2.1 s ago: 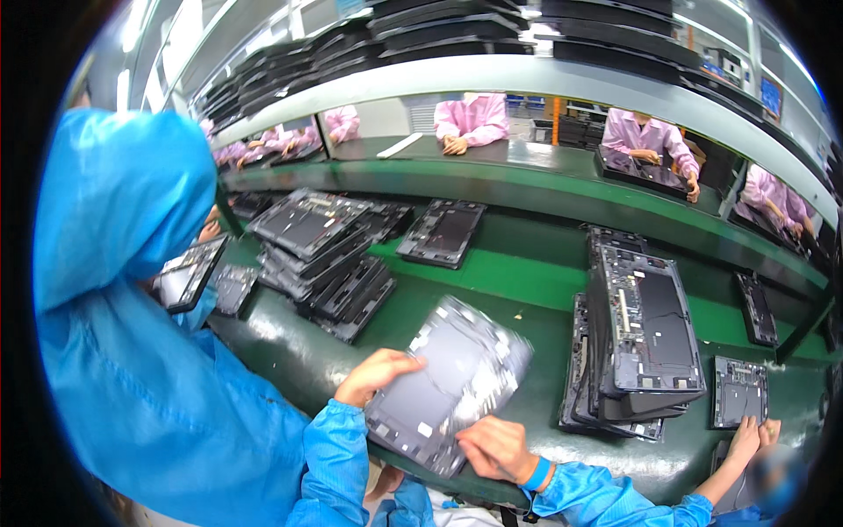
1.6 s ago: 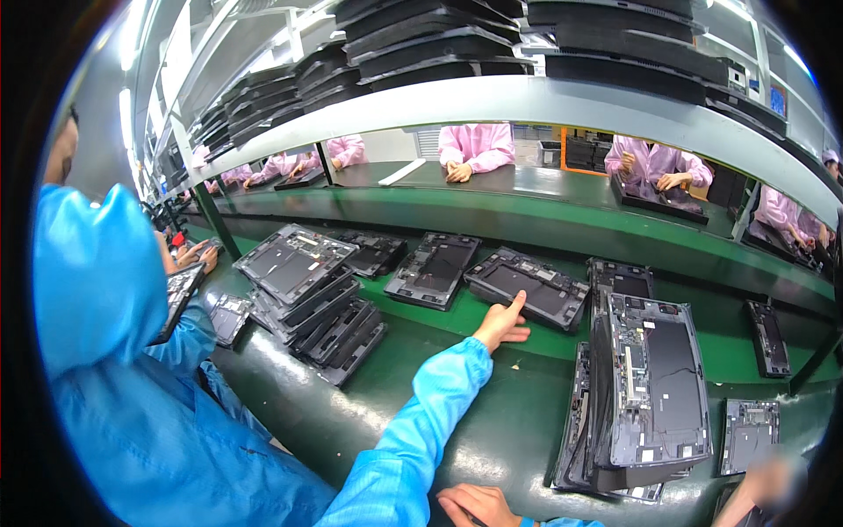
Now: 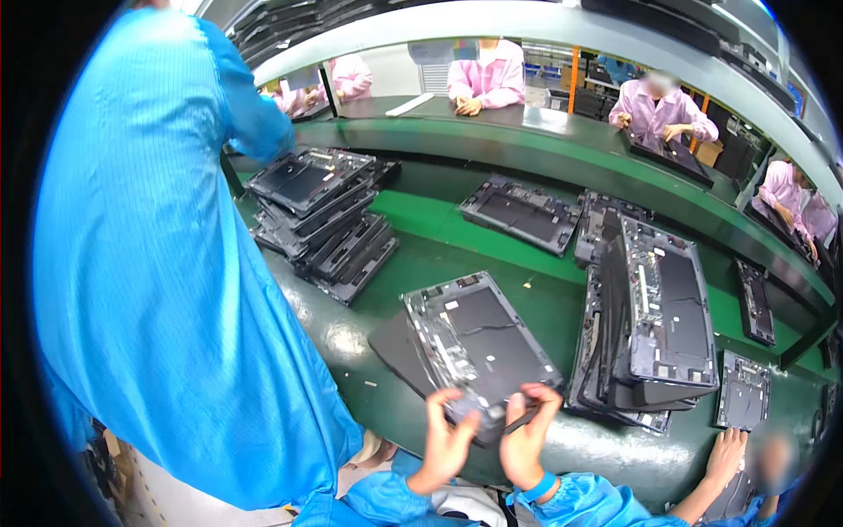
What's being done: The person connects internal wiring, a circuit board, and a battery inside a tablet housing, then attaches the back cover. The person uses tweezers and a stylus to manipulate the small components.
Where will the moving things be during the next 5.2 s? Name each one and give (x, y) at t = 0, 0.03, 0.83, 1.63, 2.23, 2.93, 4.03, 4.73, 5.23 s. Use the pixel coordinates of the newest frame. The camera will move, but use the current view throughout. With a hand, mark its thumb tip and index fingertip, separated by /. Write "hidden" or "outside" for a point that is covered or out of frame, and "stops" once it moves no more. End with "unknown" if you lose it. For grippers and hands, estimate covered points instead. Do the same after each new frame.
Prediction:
open gray tablet housing: (479, 350) (480, 353) (456, 400) (445, 398) (445, 398) (447, 399) (544, 379) (549, 381) (550, 382)
stack of tablet housings with foam sheets: (651, 323) (651, 323) (651, 323) (651, 323) (684, 335) (696, 329) stops
black tweezers: (522, 419) (529, 412) (524, 452) hidden hidden (524, 464) (570, 393) (541, 396) (542, 399)
black stylus: hidden hidden hidden hidden hidden (400, 329) (461, 350) hidden hidden
left hand: (474, 412)/(461, 395) (484, 425)/(472, 406) (390, 394)/(365, 369) (566, 296)/(541, 288) (637, 295)/(625, 297) (421, 328)/(399, 319) (498, 386)/(495, 378) (506, 375)/(506, 365) (503, 383)/(509, 377)
right hand: (511, 399)/(529, 389) (520, 395)/(539, 386) (525, 425)/(543, 425) (672, 426)/(659, 425) (704, 409)/(693, 394) (505, 450)/(520, 451) (538, 379)/(534, 374) (527, 387)/(530, 377) (528, 385)/(529, 377)

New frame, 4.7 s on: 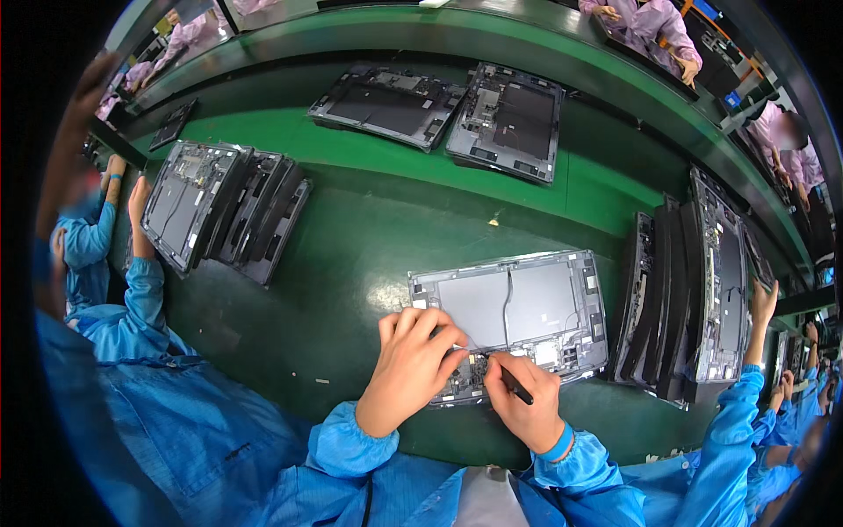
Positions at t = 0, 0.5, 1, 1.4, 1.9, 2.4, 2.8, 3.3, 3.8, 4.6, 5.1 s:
black tweezers: (511, 381) (512, 384) (510, 384) (511, 384) (515, 381) (509, 362) (495, 312) (494, 303) (494, 302) (496, 307) (485, 254)
left hand: (462, 356)/(460, 345) (460, 364)/(466, 357) (458, 369)/(467, 355) (439, 370)/(442, 359) (433, 375)/(434, 360) (431, 345)/(434, 338) (434, 319)/(436, 305) (434, 316)/(439, 303) (433, 316)/(441, 303) (436, 306)/(447, 295) (439, 311)/(450, 297)
right hand: (491, 368)/(494, 359) (492, 364)/(493, 357) (490, 364)/(489, 355) (492, 367)/(494, 356) (495, 364)/(496, 356) (485, 338)/(488, 325) (479, 295)/(478, 282) (481, 289)/(481, 275) (484, 288)/(482, 275) (489, 294)/(485, 278) (474, 264)/(469, 254)

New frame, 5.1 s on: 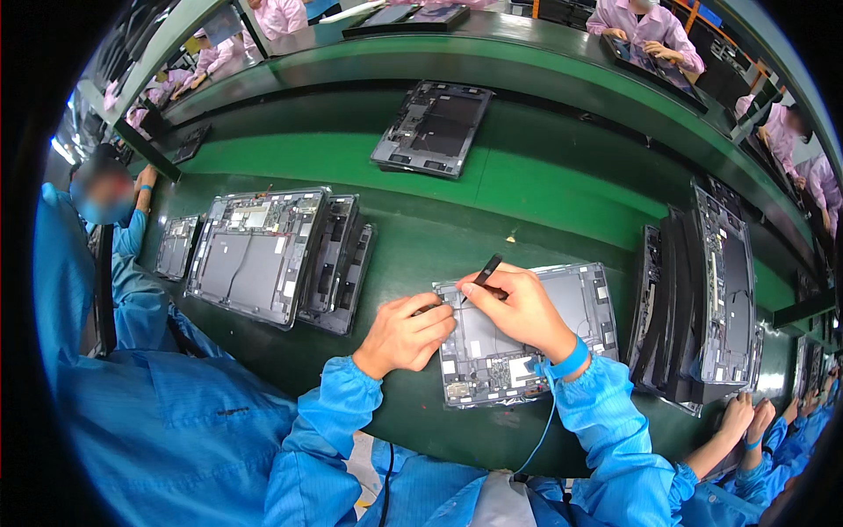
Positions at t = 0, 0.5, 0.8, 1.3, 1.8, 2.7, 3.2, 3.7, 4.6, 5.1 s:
black tweezers: (482, 277) (489, 287) (491, 289) (488, 298) (496, 340) (508, 364) (508, 370) (511, 350) (507, 368) (504, 369)
left hand: (440, 337)/(450, 322) (442, 337)/(453, 322) (443, 337)/(452, 322) (454, 333)/(454, 307) (458, 334)/(464, 304) (459, 364)/(473, 339) (460, 363)/(474, 338) (463, 366)/(473, 338) stops
right hand: (471, 288)/(466, 278) (469, 302)/(465, 294) (469, 303)/(466, 295) (473, 308)/(473, 301) (475, 332)/(476, 324) (483, 357)/(483, 348) stops

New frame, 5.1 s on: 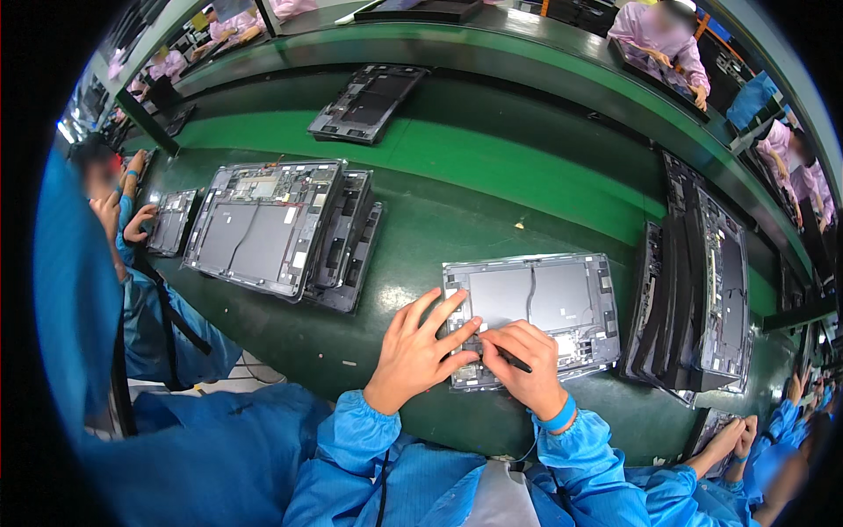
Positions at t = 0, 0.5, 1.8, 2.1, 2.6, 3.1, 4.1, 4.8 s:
open gray tablet housing: (531, 320) (527, 320) (534, 329) (540, 224) (435, 114) stops
open gray tablet housing: (369, 103) (369, 103) (369, 103) (369, 103) (353, 70) (337, 111) (516, 289) (515, 344)
black tweezers: (510, 357) (509, 360) (545, 366) (556, 375) (542, 364) (538, 354) (581, 371) (505, 396)
left hand: (471, 358)/(477, 322) (468, 358)/(477, 326) (520, 284)/(504, 257) (497, 204)/(488, 212) (402, 71)/(383, 78) (305, 131)/(275, 137) (471, 311)/(474, 294) (446, 373)/(447, 364)
right hand: (486, 347)/(487, 337) (489, 353)/(489, 343) (525, 351)/(525, 347) (533, 346)/(533, 341) (522, 346)/(522, 341) (520, 339)/(520, 336) (568, 353)/(566, 339) (481, 388)/(479, 376)

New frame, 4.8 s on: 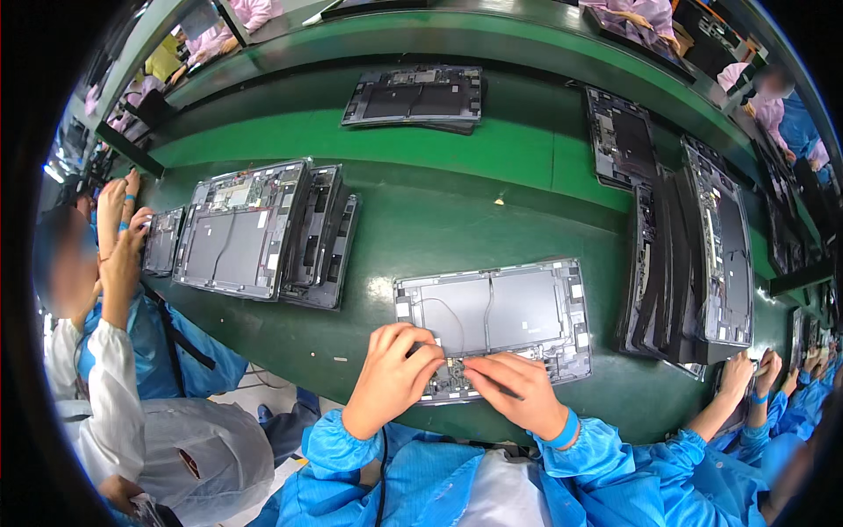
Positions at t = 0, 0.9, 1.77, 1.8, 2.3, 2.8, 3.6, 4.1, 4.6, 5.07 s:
black tweezers: (498, 383) (496, 386) (496, 389) (496, 389) (493, 388) (487, 400) (462, 306) (469, 325) (473, 320) (464, 289)
black stylus: (415, 349) hidden (393, 370) (393, 370) (388, 366) (383, 358) hidden hidden (393, 304) (395, 311)
left hand: (437, 363)/(436, 353) (445, 351)/(446, 333) (404, 394)/(414, 385) (404, 394)/(414, 384) (398, 390)/(411, 379) (395, 386)/(404, 380) (400, 345)/(406, 332) (408, 342)/(409, 320) (408, 338)/(411, 324) (407, 334)/(409, 320)
right hand: (472, 376)/(469, 364) (476, 370)/(480, 365) (477, 371)/(477, 364) (477, 371)/(477, 364) (475, 369)/(476, 361) (470, 375)/(474, 373) (456, 322)/(451, 310) (470, 324)/(455, 306) (469, 316)/(456, 286) (436, 298)/(432, 291)

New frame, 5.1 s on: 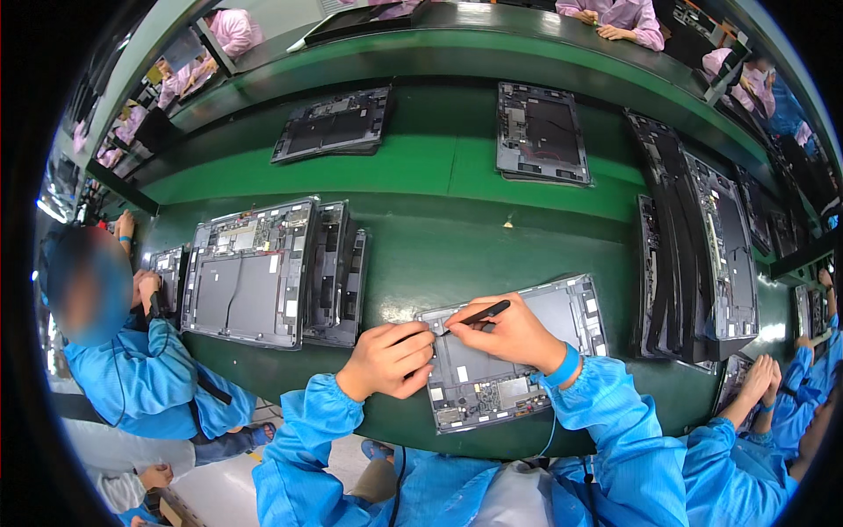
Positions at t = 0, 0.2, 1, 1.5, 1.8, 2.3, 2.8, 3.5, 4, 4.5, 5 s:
black tweezers: (479, 316) (476, 319) (473, 318) (481, 341) (482, 357) (483, 391) (493, 394) (500, 382) (501, 386) (497, 397) (522, 393)
black stylus: (412, 343) (413, 347) (419, 359) hidden hidden hidden hidden hidden hidden hidden hidden
left hand: (426, 365)/(427, 351) (428, 364)/(430, 350) (431, 355)/(434, 341) (435, 361)/(441, 338) (433, 357)/(443, 337) (434, 359)/(444, 335) (449, 376)/(462, 346) (454, 391)/(464, 364) (463, 399)/(466, 364) (461, 400)/(464, 364) (454, 403)/(461, 380)
right hand: (452, 329)/(448, 322) (454, 332)/(449, 324) (457, 329)/(457, 324) (460, 341)/(459, 333) (459, 350)/(458, 339) (465, 376)/(462, 367) (467, 378)/(464, 371) (469, 381)/(470, 376) (476, 379)/(472, 373) (473, 389)/(471, 382) (497, 384)/(496, 378)

